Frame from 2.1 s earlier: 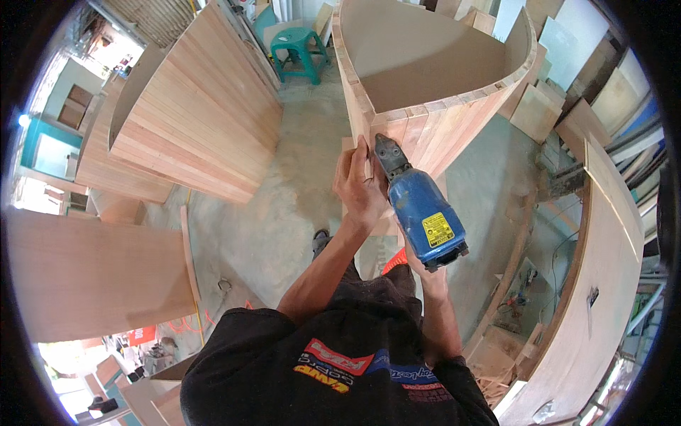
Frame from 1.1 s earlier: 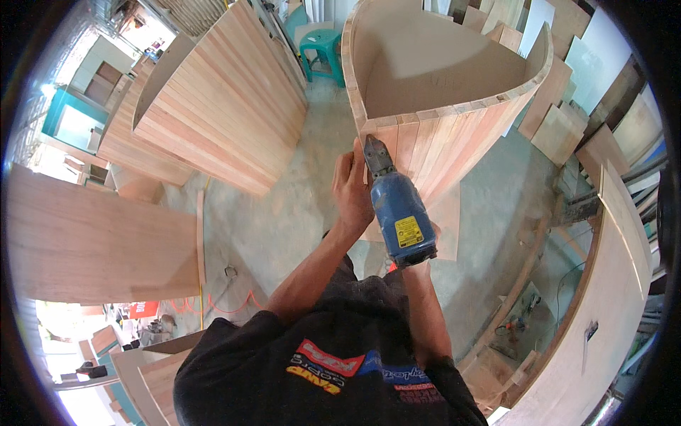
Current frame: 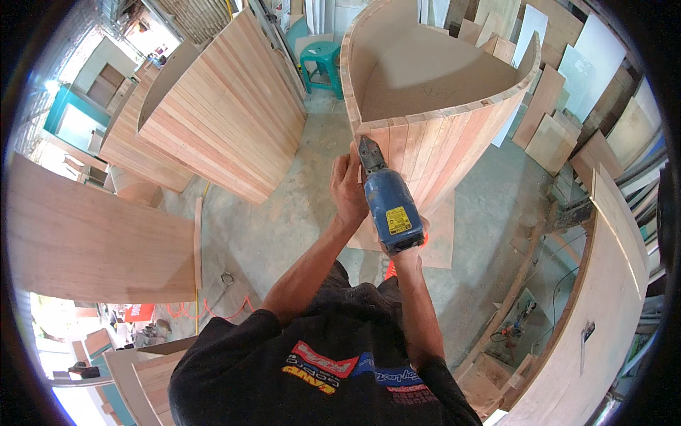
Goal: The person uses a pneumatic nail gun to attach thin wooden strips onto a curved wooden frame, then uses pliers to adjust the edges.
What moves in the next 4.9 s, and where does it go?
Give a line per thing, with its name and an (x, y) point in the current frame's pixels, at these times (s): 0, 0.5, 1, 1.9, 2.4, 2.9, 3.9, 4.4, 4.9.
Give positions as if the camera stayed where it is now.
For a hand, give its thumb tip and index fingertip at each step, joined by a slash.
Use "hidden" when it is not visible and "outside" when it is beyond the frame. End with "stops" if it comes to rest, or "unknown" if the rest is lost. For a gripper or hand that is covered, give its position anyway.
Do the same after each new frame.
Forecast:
blue pneumatic nail gun: (389, 202) (413, 225) (424, 234) (422, 249) (427, 254) (429, 254) (392, 304) (381, 281) (410, 249)
left hand: (366, 170)/(356, 144) (372, 165)/(358, 145) (377, 168)/(362, 149) (384, 162)/(370, 150) (384, 164)/(369, 151) (380, 164)/(368, 152) (397, 179)/(386, 168) (386, 199)/(379, 188) (391, 181)/(379, 168)
right hand: (374, 221)/(386, 206) (390, 240)/(399, 237) (393, 241)/(401, 236) (403, 248)/(405, 243) (409, 251)/(411, 248) (411, 252)/(413, 248) (382, 291)/(384, 288) (361, 272)/(368, 269) (396, 251)/(405, 246)

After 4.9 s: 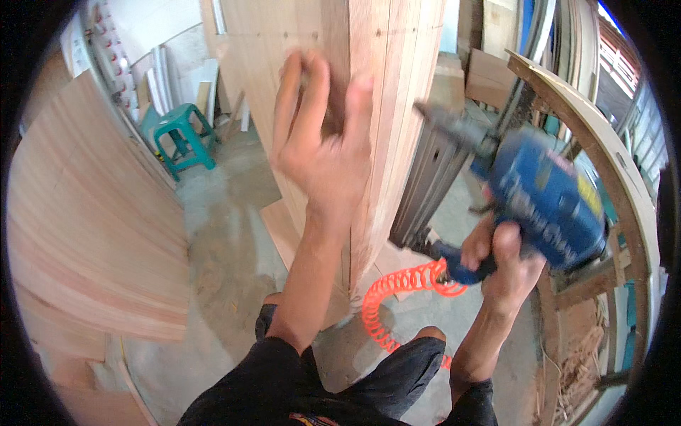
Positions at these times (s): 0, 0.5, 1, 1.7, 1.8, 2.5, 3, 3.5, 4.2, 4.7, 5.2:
blue pneumatic nail gun: (521, 192) (484, 111) (495, 117) (525, 125) (528, 148) (426, 137) (416, 138) (432, 299) (503, 159) (459, 130) (460, 135)
left hand: (357, 86)/(316, 53) (345, 102)/(312, 69) (345, 101)/(311, 72) (349, 98)/(313, 64) (356, 99)/(320, 65) (378, 109)/(358, 76) (386, 115)/(376, 82) (395, 117)/(369, 79) (371, 153)/(337, 127) (354, 151)/(323, 130) (340, 163)/(308, 146)
right hand: (501, 223)/(487, 212) (455, 137)/(456, 132) (463, 137)/(457, 133) (474, 144)/(477, 131) (460, 174)/(484, 162) (414, 249)/(437, 172) (413, 254)/(442, 114) (378, 310)/(430, 300) (451, 174)/(461, 159) (432, 160)/(437, 140) (443, 171)/(446, 164)

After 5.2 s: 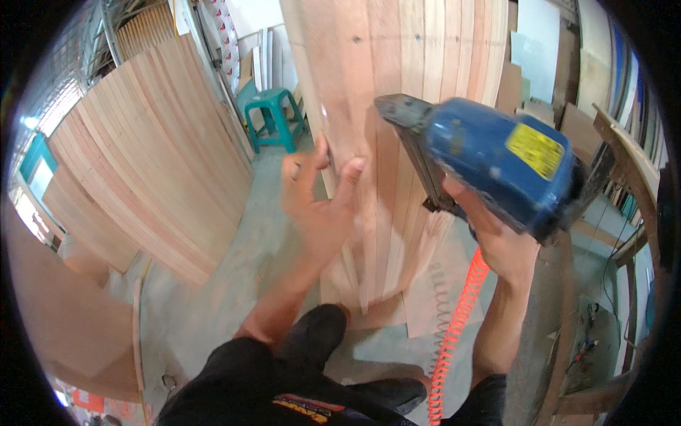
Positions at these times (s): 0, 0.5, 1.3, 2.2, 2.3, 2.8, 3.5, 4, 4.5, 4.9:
blue pneumatic nail gun: (490, 160) (459, 293) (378, 305) (393, 336) (390, 335) (381, 333) (380, 329) (437, 324) (428, 312) (417, 296)
left hand: (356, 161)/(325, 136) (360, 220)/(342, 226) (359, 213)/(339, 212) (367, 261)/(353, 261) (367, 265)/(353, 266) (367, 271)/(355, 275) (367, 273)/(355, 276) (374, 272)/(358, 265) (367, 240)/(349, 230) (354, 244)/(340, 236)
right hand: (460, 197)/(467, 190) (429, 303)/(432, 303) (350, 321)/(372, 307) (384, 332)/(381, 342) (382, 332)/(379, 342) (376, 329)/(371, 336) (380, 325)/(371, 329) (422, 323)/(416, 321) (404, 316)/(403, 312) (387, 308)/(391, 301)

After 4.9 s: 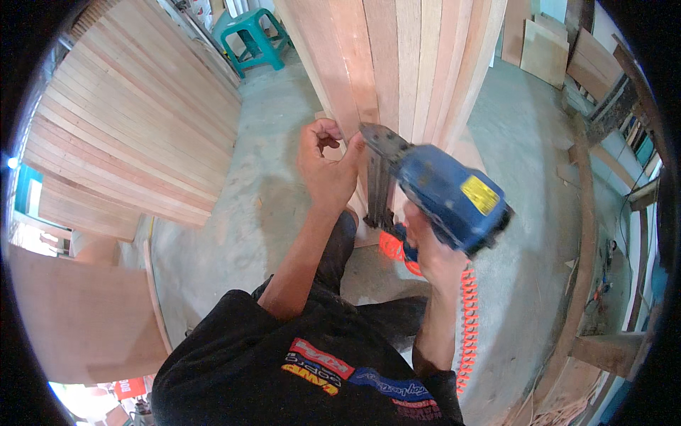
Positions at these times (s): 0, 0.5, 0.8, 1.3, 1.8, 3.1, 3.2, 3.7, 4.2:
blue pneumatic nail gun: (442, 194) (441, 180) (455, 165) (443, 163) (417, 158) (417, 194) (417, 195) (410, 200) (430, 220)
left hand: (354, 134)/(334, 126) (358, 130)/(340, 125) (360, 129)/(346, 121) (357, 132)/(346, 126) (354, 128)/(341, 125) (365, 161)/(352, 152) (365, 163)/(353, 152) (363, 164)/(354, 155) (368, 157)/(354, 150)
right hand: (404, 211)/(408, 202) (400, 213)/(396, 184) (409, 182)/(414, 176) (396, 186)/(403, 184) (392, 193)/(401, 170) (385, 212)/(401, 200) (387, 212)/(402, 198) (390, 215)/(401, 199) (393, 231)/(407, 223)

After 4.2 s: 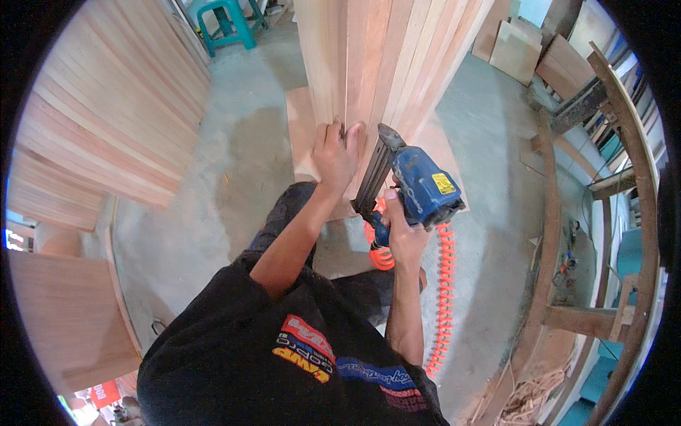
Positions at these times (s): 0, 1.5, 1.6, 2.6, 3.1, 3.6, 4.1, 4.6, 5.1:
blue pneumatic nail gun: (419, 185) (337, 158) (339, 157) (365, 114) (318, 193) (402, 224) (384, 227) (359, 227) (360, 216)
left hand: (356, 127)/(343, 119) (373, 138)/(367, 118) (374, 138)/(368, 119) (381, 139)/(372, 121) (371, 167)/(357, 145) (365, 163)/(352, 149) (350, 161)/(334, 165) (362, 162)/(346, 170) (357, 172)/(344, 176)
right hand: (384, 195)/(396, 188) (328, 197)/(342, 151) (329, 197)/(344, 152) (346, 173)/(359, 134) (296, 217)/(314, 201) (386, 223)/(386, 231) (378, 223)/(375, 232) (357, 223)/(353, 228) (358, 211)/(355, 215)

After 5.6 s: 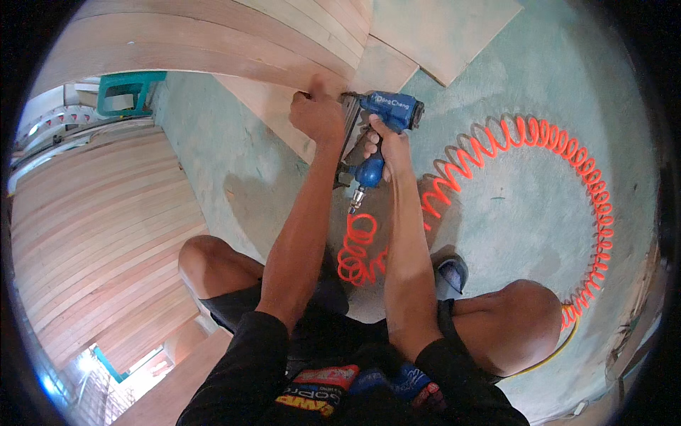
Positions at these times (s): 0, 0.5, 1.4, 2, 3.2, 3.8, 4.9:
blue pneumatic nail gun: (381, 115) (383, 113) (386, 108) (383, 109) (380, 120) (343, 137) (333, 132)
left hand: (319, 77)/(316, 97) (318, 78)/(313, 99) (318, 80)/(313, 97) (322, 79)/(320, 100) (335, 87)/(325, 98) (311, 125)/(317, 138) (308, 128)/(318, 138)
right hand: (370, 116)/(374, 123) (375, 112)/(377, 121) (373, 110)/(374, 121) (374, 108)/(371, 119) (370, 123)/(368, 130) (353, 165)/(351, 130) (351, 155)/(352, 136)

